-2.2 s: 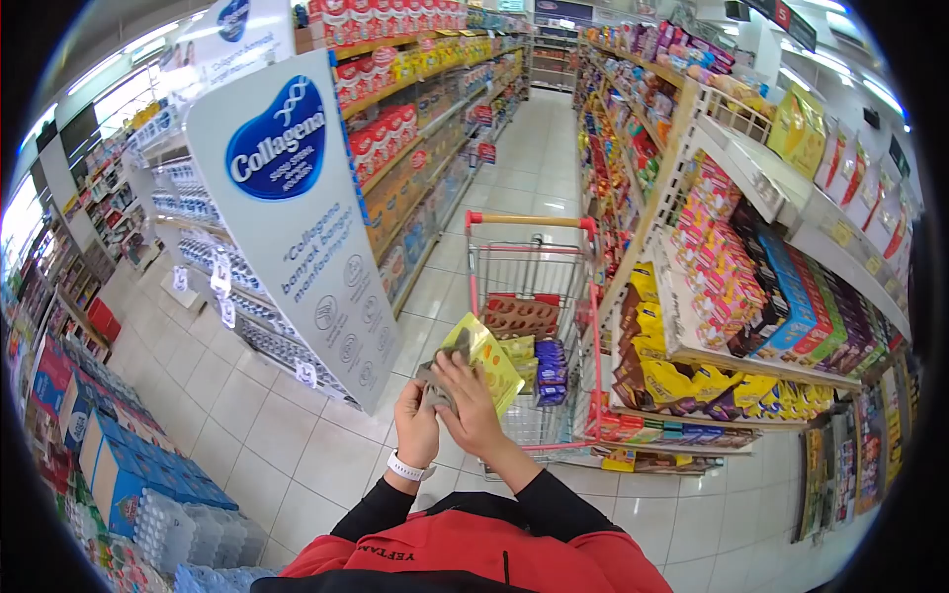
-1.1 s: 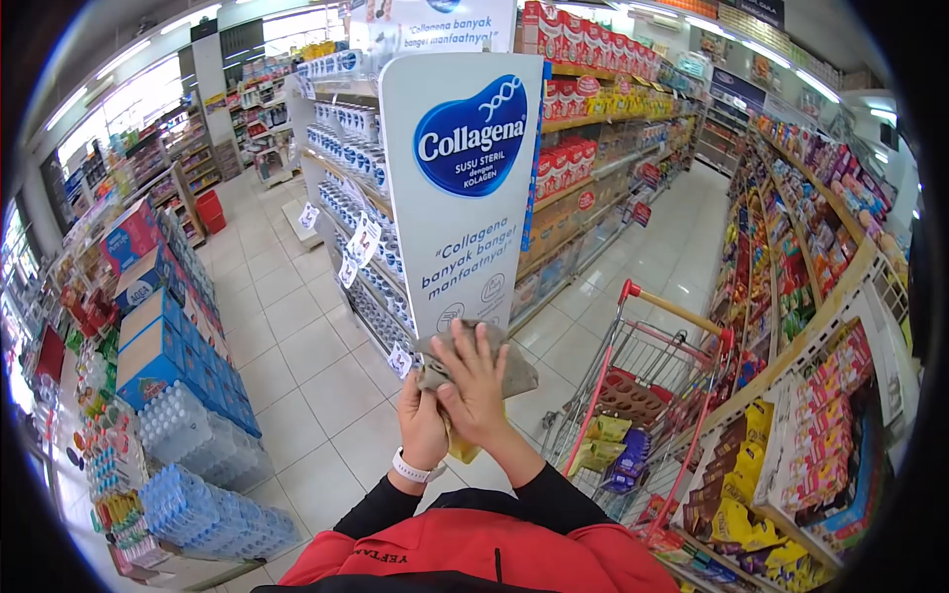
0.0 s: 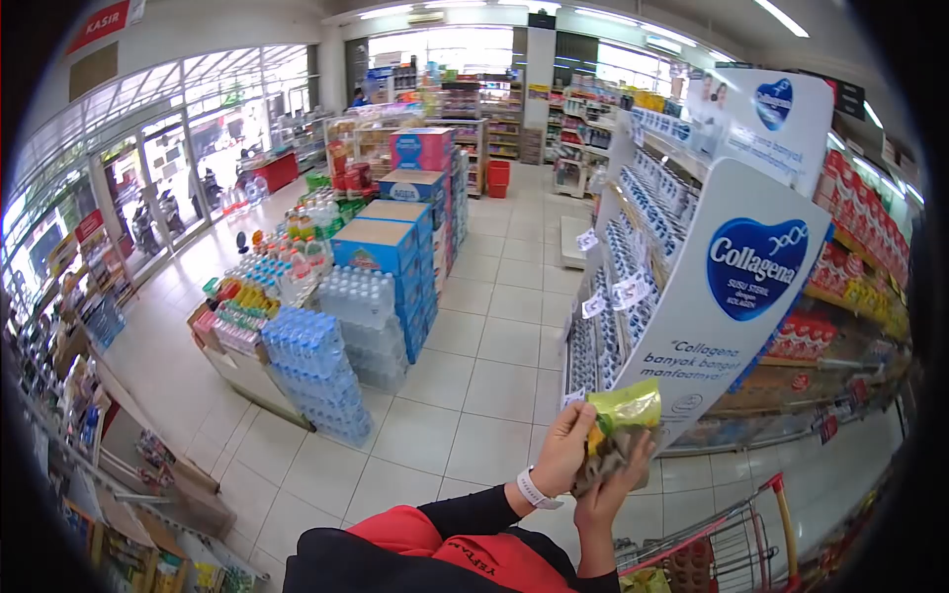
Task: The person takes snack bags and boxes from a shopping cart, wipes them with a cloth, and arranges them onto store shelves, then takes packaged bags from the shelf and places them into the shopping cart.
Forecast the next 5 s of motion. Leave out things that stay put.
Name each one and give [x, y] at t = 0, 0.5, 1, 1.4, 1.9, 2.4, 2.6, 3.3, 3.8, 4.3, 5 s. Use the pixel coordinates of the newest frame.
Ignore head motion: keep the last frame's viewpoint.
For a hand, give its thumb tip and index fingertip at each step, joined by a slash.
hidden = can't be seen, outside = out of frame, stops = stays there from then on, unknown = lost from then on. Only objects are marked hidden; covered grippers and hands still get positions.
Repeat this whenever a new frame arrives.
gray-brown cleaning cloth: [611, 457] [641, 460] [628, 459] [611, 452] [539, 469] [495, 440] [513, 437] [675, 431] [576, 443] [631, 475] [570, 470]
yellow mango snack pouch: [623, 420] [606, 434] [583, 430] [572, 431] [518, 415] [524, 405] [541, 438] [543, 456] [545, 485] [550, 440] [561, 407]
left hand: [589, 409]/[600, 413] [573, 410]/[583, 416] [536, 418]/[535, 415] [522, 444]/[529, 445] [511, 420]/[504, 399] [522, 456]/[532, 422] [517, 445]/[531, 422] [511, 431]/[544, 439] [546, 452]/[567, 458] [511, 414]/[555, 414] [534, 386]/[570, 385]
right hand: [595, 468]/[630, 434] [639, 451]/[653, 438] [630, 453]/[644, 447] [614, 445]/[628, 441] [547, 466]/[559, 451] [497, 448]/[507, 405] [520, 425]/[534, 385] [704, 438]/[691, 417] [599, 429]/[609, 406] [632, 464]/[638, 452] [571, 484]/[583, 458]

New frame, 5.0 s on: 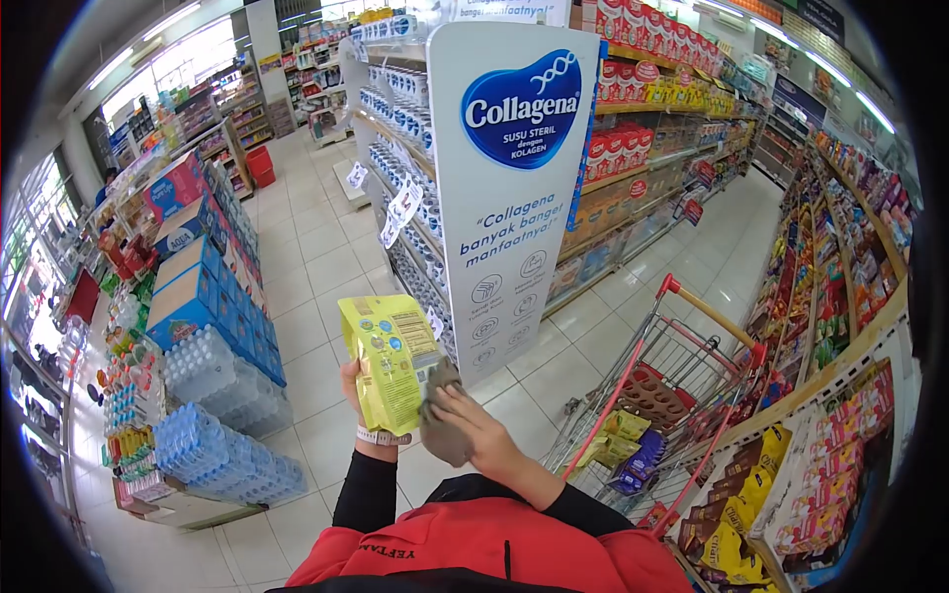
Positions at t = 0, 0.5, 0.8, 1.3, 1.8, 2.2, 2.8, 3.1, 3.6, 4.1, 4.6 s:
gray-brown cleaning cloth: [443, 415] [434, 372] [458, 366] [501, 383] [526, 375] [469, 325] [451, 329] [480, 331] [562, 360] [562, 445] [579, 505]
yellow mango snack pouch: [393, 362] [399, 362] [414, 368] [456, 369] [472, 380] [466, 375] [448, 361] [468, 369] [527, 368] [580, 432] [578, 483]
left hand: [353, 361]/[386, 336] [365, 363]/[399, 333] [383, 370]/[411, 342] [476, 388]/[431, 336] [435, 362]/[428, 353] [425, 351]/[435, 349] [418, 343]/[420, 343] [439, 346]/[442, 344] [491, 360]/[494, 357] [529, 396]/[544, 412] [600, 473]/[596, 473]
right hand: [456, 425]/[446, 397] [450, 404]/[449, 359] [454, 391]/[452, 357] [489, 367]/[490, 358] [518, 351]/[519, 340] [460, 363]/[457, 327] [459, 361]/[451, 331] [478, 364]/[475, 338] [548, 387]/[574, 355] [539, 466]/[545, 440] [552, 537]/[556, 525]

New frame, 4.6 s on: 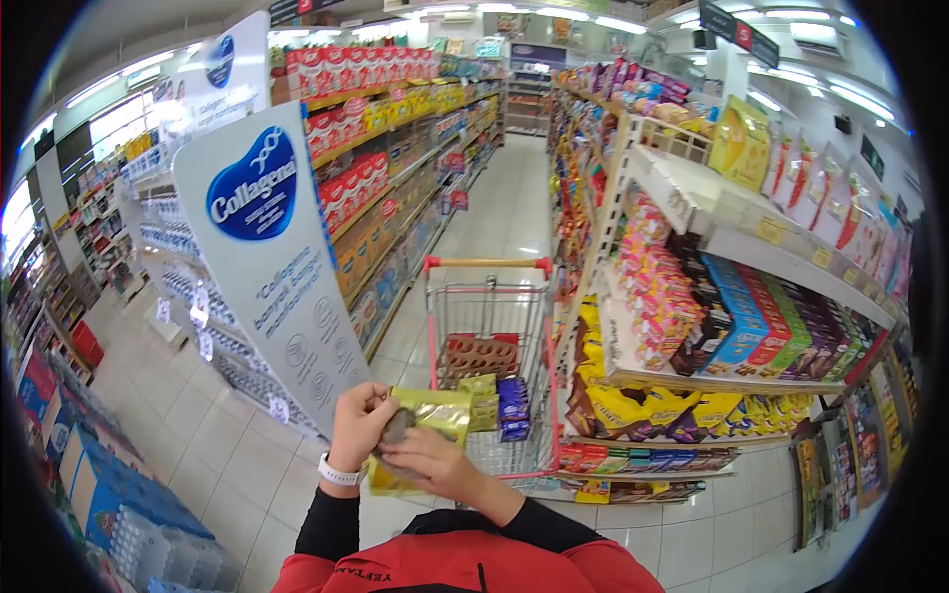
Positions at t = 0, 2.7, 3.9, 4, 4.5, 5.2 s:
gray-brown cleaning cloth: [397, 431] hidden [571, 580] [560, 577] [532, 538] [518, 487]
yellow mango snack pouch: [423, 434] [756, 155] stops
yellow mango snack pouch: [459, 417] [459, 417] [459, 417] [459, 417] [459, 417] [437, 401]

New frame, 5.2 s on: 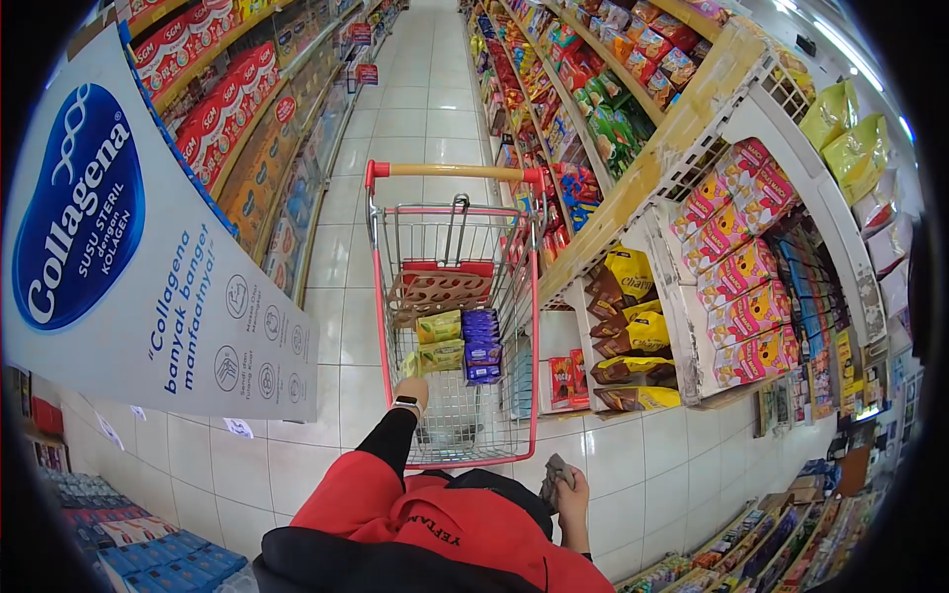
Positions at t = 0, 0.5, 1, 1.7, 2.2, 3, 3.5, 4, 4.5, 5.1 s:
gray-brown cleaning cloth: [556, 479] [518, 402] [387, 405] [390, 412] [380, 361] [399, 380] [372, 379] [401, 390] [373, 464] [375, 474]
yellow mango snack pouch: [414, 366] [452, 383] [393, 419] [345, 423] [367, 425] [319, 448] [384, 441] [388, 442] [370, 400] [345, 394]
left hand: [421, 390]/[418, 392] [416, 385]/[413, 386] [395, 447]/[396, 450] [349, 473]/[351, 472] [366, 483]/[369, 484] [300, 506]/[305, 503] [377, 481]/[378, 482] [328, 473]/[329, 471] [376, 475]/[324, 436] [373, 472]/[318, 439]
right hand: [557, 480]/[560, 467] [534, 392]/[529, 373] [389, 411]/[376, 374] [392, 403]/[373, 366] [387, 372]/[367, 355] [409, 361]/[385, 351] [370, 384]/[356, 350] [391, 405]/[387, 377] [388, 469]/[382, 465] [380, 487]/[354, 454]

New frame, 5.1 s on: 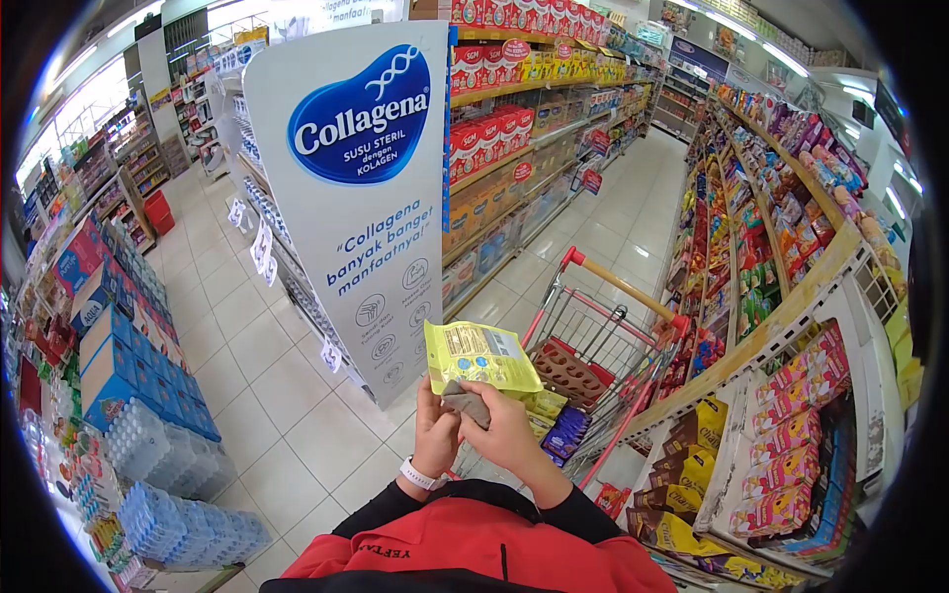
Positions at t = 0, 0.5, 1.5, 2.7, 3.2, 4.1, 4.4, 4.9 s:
gray-brown cleaning cloth: [467, 406] [485, 407] [509, 369] [498, 340] [454, 370] [486, 392] [468, 423] [453, 362]
yellow mango snack pouch: [480, 359] [496, 386] [464, 399] [418, 366] [418, 357] [464, 355] [428, 369] [440, 410]
left hand: [458, 414]/[442, 368] [450, 395]/[460, 380] [419, 402]/[431, 387] [367, 376]/[374, 357] [377, 373]/[380, 349] [414, 385]/[419, 368] [396, 381]/[423, 366] [406, 402]/[436, 385]
right hand: [462, 417]/[466, 385] [488, 404]/[489, 376] [508, 357]/[513, 339] [506, 339]/[500, 332] [437, 404]/[456, 364] [488, 398]/[502, 379] [467, 437]/[467, 411] [457, 384]/[453, 350]

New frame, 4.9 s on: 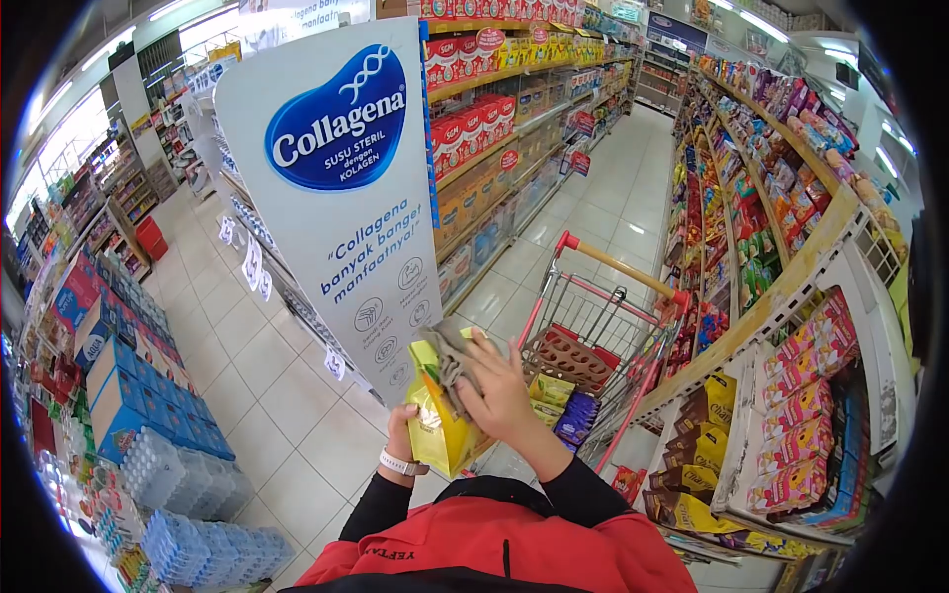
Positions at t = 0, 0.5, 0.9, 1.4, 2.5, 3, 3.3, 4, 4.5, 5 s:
gray-brown cleaning cloth: [452, 363] [529, 391] [582, 405] [624, 454] outside outside outside [634, 578] [594, 579] [590, 576]
yellow mango snack pouch: [445, 411] [465, 403] [527, 418] [580, 369] hidden hidden hidden hidden hidden hidden
left hand: [410, 407]/[439, 386] [412, 403]/[447, 384] [489, 399]/[509, 391] [559, 386]/[564, 339] unknown
right hand: [458, 385]/[451, 351] [532, 370]/[526, 364] [568, 397]/[583, 383] [621, 443]/[639, 438] outside outside outside [656, 580]/[656, 563] [624, 585]/[618, 565] [620, 582]/[613, 562]

